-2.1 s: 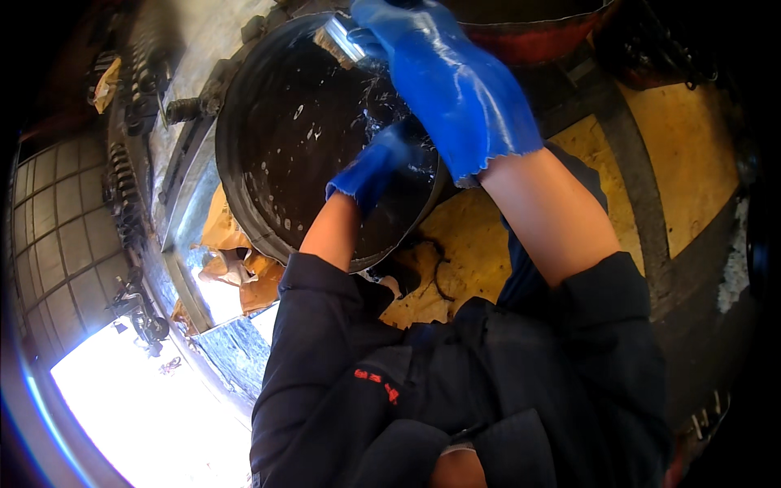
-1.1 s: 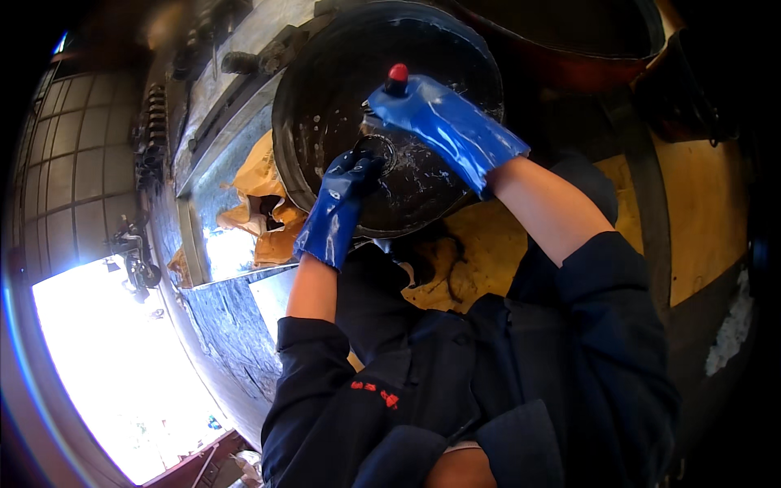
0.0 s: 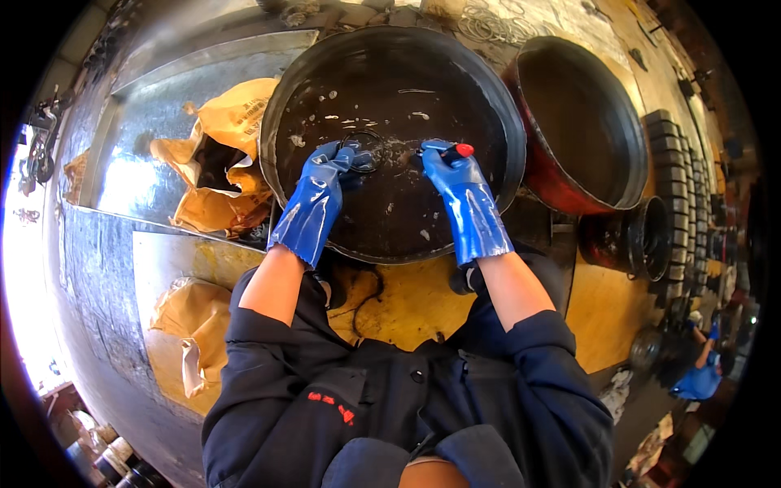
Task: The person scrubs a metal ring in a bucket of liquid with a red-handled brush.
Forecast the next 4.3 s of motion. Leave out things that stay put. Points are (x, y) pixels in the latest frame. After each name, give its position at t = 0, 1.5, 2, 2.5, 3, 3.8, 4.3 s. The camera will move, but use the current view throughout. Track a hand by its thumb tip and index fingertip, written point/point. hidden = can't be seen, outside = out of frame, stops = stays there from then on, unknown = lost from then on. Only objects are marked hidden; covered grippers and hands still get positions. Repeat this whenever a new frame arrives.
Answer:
red-handled brush: (439, 152) (427, 167) (419, 174) (418, 155) (400, 171) (422, 156) (437, 157)
dark metal ring: (361, 152) (371, 167) (366, 159) (374, 166) (369, 166) stops
left hand: (354, 146)/(360, 146) (368, 167)/(371, 162) (360, 160)/(364, 157) (367, 165)/(372, 163) (353, 172)/(362, 161) (355, 153)/(365, 157) (353, 166)/(370, 151)
right hand: (426, 153)/(425, 154) (414, 166)/(414, 167) (421, 167)/(413, 176) (417, 139)/(405, 151) (399, 179)/(404, 188) (417, 158)/(414, 161) (433, 148)/(430, 161)

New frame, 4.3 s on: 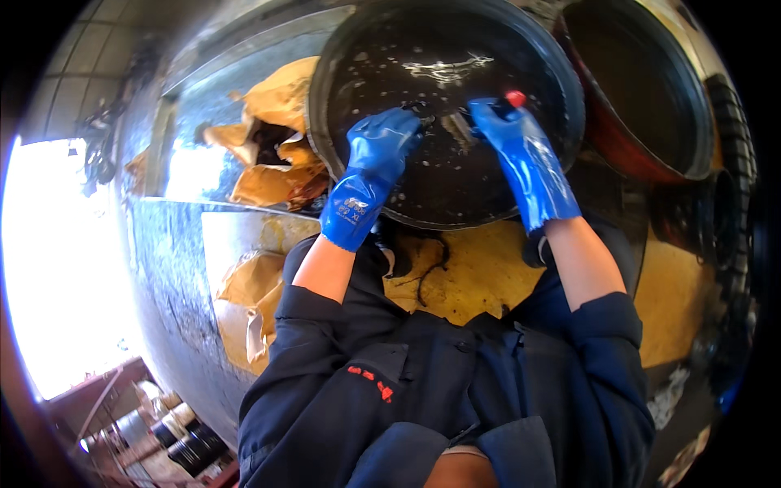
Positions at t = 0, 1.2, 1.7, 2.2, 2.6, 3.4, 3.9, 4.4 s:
red-handled brush: (484, 115) (531, 113) (508, 99) (517, 106) (492, 131) (463, 125) (476, 133) (479, 122)
dark metal ring: hidden hidden hidden hidden (412, 174) (422, 149) (414, 135) (432, 140)
left hand: (397, 132)/(412, 114) (403, 149)/(402, 145) (405, 192)/(400, 184) (414, 169)/(405, 175) (412, 172)/(411, 165) (415, 145)/(416, 144) (408, 136)/(409, 129) (426, 138)/(430, 136)
right hand: (478, 106)/(478, 120) (521, 104)/(514, 122) (513, 100)/(505, 114) (517, 101)/(509, 113) (485, 133)/(484, 137) (453, 126)/(455, 133) (471, 134)/(468, 147) (478, 121)/(468, 133)

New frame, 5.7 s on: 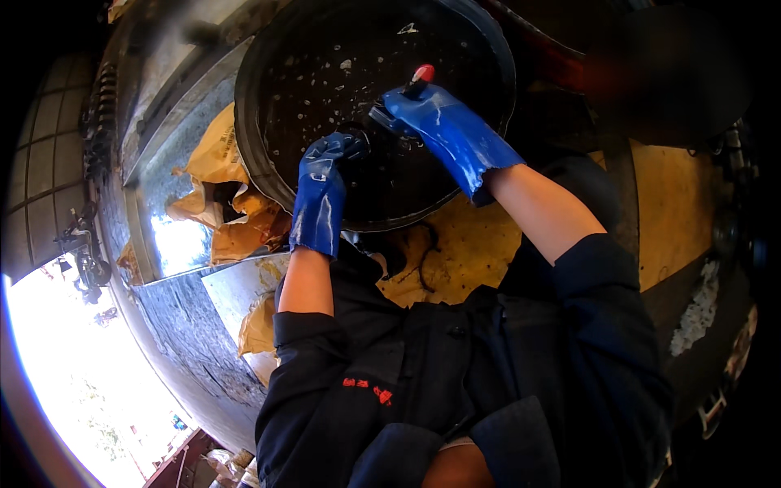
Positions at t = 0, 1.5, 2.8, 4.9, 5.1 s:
red-handled brush: (403, 102) (405, 86) (425, 78) (415, 110) (406, 102)
dark metal ring: (351, 143) (342, 125) hidden hidden hidden
left hand: (339, 139)/(344, 135) (345, 149)/(351, 137) (351, 183)/(347, 177) (345, 139)/(344, 133) (347, 141)/(349, 137)
right hand: (390, 101)/(393, 116) (395, 88)/(406, 102) (406, 80)/(410, 95) (402, 115)/(407, 126) (391, 100)/(394, 114)

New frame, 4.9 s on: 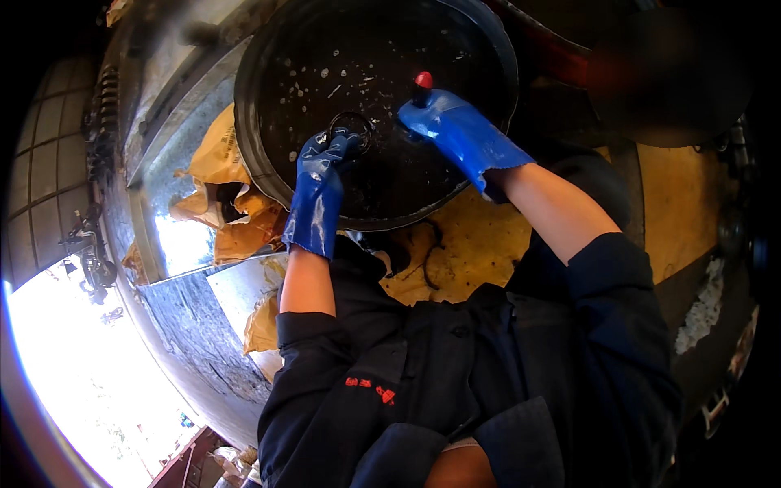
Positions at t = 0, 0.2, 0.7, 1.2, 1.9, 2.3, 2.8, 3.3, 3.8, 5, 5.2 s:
red-handled brush: (416, 107) (407, 99) (374, 134) (380, 133) (403, 108) (418, 83) (427, 79) (424, 74) (423, 71) (436, 58) (435, 60)
dark metal ring: (350, 132) (355, 134) (354, 135) (350, 137) (358, 136) (355, 117) (273, 140) hidden hidden hidden hidden
left hand: (346, 138)/(345, 132) (349, 140)/(351, 135) (341, 150)/(347, 137) (334, 140)/(345, 132) (359, 138)/(359, 129) (356, 142)/(362, 129) (265, 155)/(266, 152) (281, 152)/(272, 142) (353, 176)/(350, 165) (405, 154)/(396, 152) (400, 152)/(389, 145)
right hand: (403, 112)/(409, 124) (392, 98)/(395, 112) (373, 148)/(376, 150) (380, 139)/(378, 136) (400, 103)/(401, 117) (409, 82)/(422, 99) (408, 75)/(414, 85) (411, 70)/(417, 87) (414, 71)/(416, 90) (432, 58)/(433, 78) (429, 58)/(426, 76)

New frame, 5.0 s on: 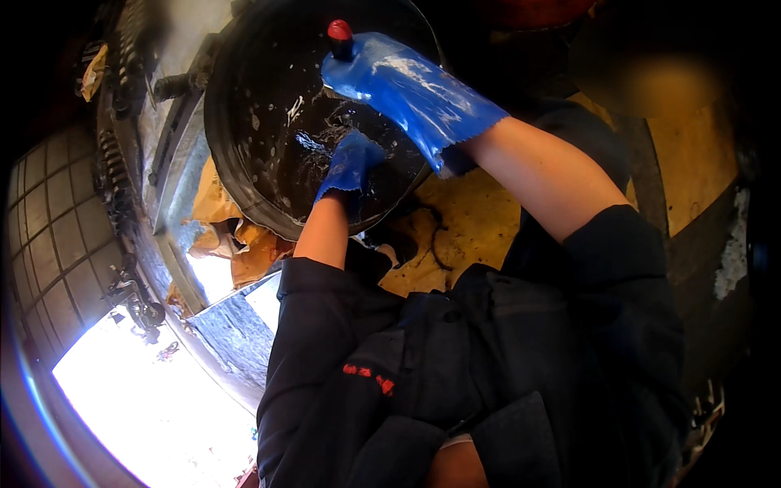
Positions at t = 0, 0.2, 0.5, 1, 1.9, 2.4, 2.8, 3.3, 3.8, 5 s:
red-handled brush: (340, 61) (339, 64) (339, 59) (345, 60) (329, 107) (324, 130) (331, 124) (339, 145) (309, 148) (320, 133)
dark metal ring: hidden hidden hidden hidden (326, 156) (305, 152) (316, 141) (316, 160) (313, 157) (307, 142)
left hand: (378, 148)/(371, 148) (372, 147)/(363, 143) (360, 141)/(355, 141) (361, 150)/(363, 151) (319, 157)/(319, 148) (300, 157)/(308, 150) (287, 149)/(303, 137) (299, 155)/(314, 150) (307, 154)/(314, 146) (300, 151)/(306, 142)
right hand: (335, 64)/(347, 81) (330, 67)/(339, 82) (337, 60)/(345, 78) (335, 66)/(345, 78) (321, 112)/(332, 121) (312, 135)/(330, 142) (308, 133)/(337, 129) (346, 152)/(336, 139) (303, 153)/(295, 147) (313, 139)/(333, 138)

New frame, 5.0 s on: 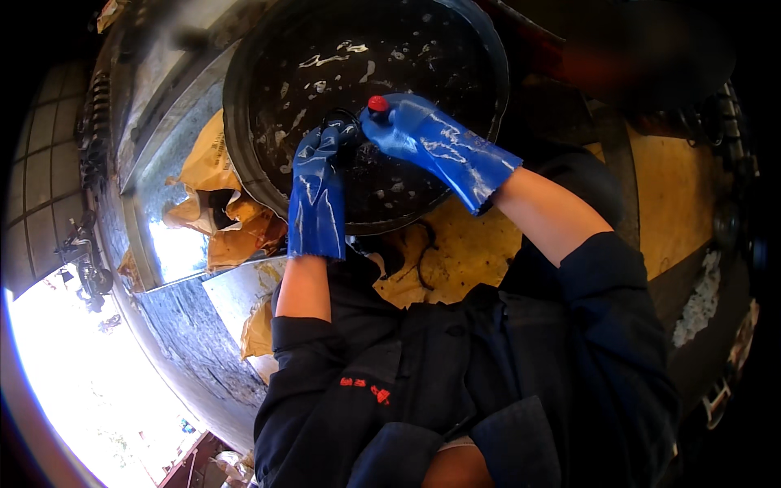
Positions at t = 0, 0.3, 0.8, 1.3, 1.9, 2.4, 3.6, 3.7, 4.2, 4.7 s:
red-handled brush: (370, 121) (361, 126) (381, 112) (384, 94) (400, 82) (439, 41) (448, 24) (443, 27) (433, 41) (373, 91)
dark metal ring: (340, 127) (340, 124) (347, 122) (340, 139) (182, 208) hidden hidden hidden hidden hidden
left hand: (332, 134)/(338, 128) (335, 133)/(344, 125) (332, 131)/(339, 126) (344, 144)/(344, 135) (201, 197)/(186, 193) (408, 114)/(389, 98) (420, 174)/(415, 152) (409, 175)/(401, 154) (389, 187)/(388, 174) (343, 152)/(340, 142)
right hand: (363, 124)/(379, 130) (364, 134)/(374, 135) (368, 118)/(375, 119) (404, 96)/(393, 87) (393, 90)/(395, 94) (431, 33)/(429, 44) (442, 8)/(438, 18) (441, 15)/(438, 24) (429, 43)/(425, 53) (366, 106)/(367, 116)

